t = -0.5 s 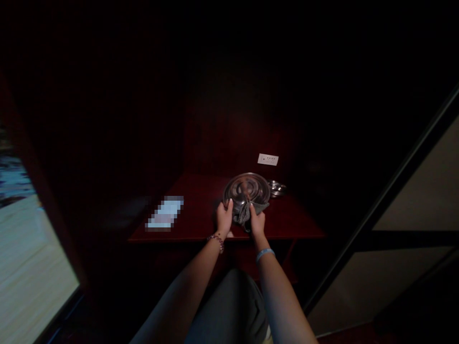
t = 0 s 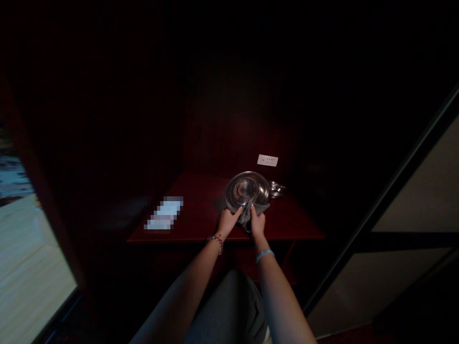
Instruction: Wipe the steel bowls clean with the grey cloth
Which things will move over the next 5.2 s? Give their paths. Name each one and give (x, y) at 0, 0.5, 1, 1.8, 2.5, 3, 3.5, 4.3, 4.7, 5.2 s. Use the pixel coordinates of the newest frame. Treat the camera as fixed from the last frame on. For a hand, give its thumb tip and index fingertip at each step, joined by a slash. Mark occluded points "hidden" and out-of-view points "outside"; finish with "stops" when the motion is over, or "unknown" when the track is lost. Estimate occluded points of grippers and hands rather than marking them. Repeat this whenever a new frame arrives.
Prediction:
left hand: (243, 209)/(241, 211) (227, 201)/(228, 204) (243, 209)/(242, 203) (238, 208)/(237, 203) (238, 208)/(237, 203) (227, 200)/(228, 200) (242, 209)/(239, 210) (231, 201)/(233, 211) (242, 207)/(239, 209) (241, 208)/(238, 213)

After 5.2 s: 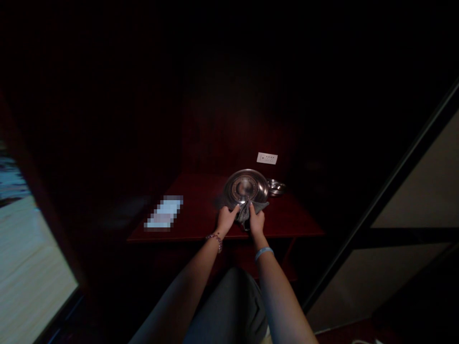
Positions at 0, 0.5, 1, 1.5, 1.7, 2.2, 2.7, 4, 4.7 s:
left hand: (240, 206)/(237, 212) (229, 199)/(232, 204) (228, 199)/(232, 203) (228, 199)/(232, 203) (229, 199)/(231, 204) (238, 205)/(234, 201) (239, 206)/(234, 199) (240, 206)/(235, 207) (239, 206)/(235, 206)

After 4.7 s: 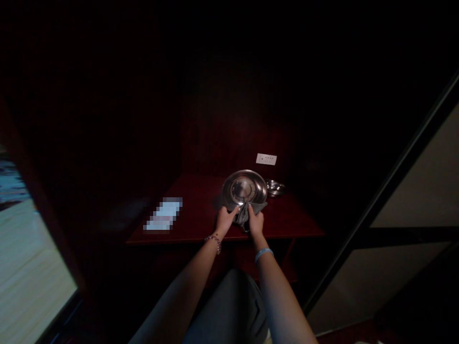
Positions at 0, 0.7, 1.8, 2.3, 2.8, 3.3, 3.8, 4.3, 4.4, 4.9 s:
left hand: (239, 208)/(235, 207) (238, 207)/(234, 209) (237, 207)/(234, 208) (235, 204)/(233, 211) (236, 205)/(235, 212) (239, 205)/(238, 209) (233, 201)/(234, 203) (236, 202)/(236, 210) (229, 200)/(231, 206) (242, 208)/(240, 204)

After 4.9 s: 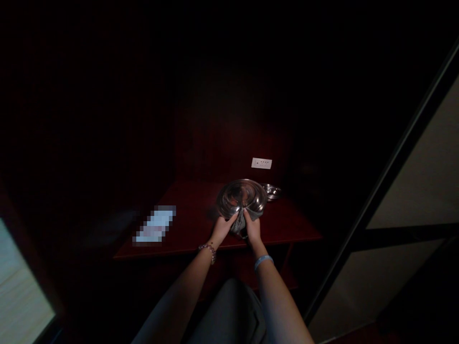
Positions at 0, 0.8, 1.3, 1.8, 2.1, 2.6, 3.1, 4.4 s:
left hand: (239, 215)/(237, 210) (238, 211)/(237, 209) (227, 207)/(229, 205) (238, 215)/(234, 211) (236, 213)/(235, 209) (225, 207)/(228, 210) (237, 215)/(237, 211) unknown

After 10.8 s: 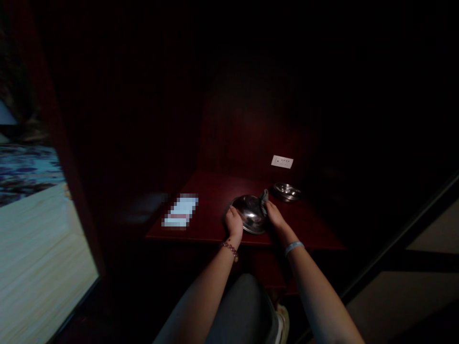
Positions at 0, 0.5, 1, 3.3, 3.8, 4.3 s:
grey cloth: (257, 204) (269, 219) (263, 225) (243, 200) (244, 196) (260, 198)

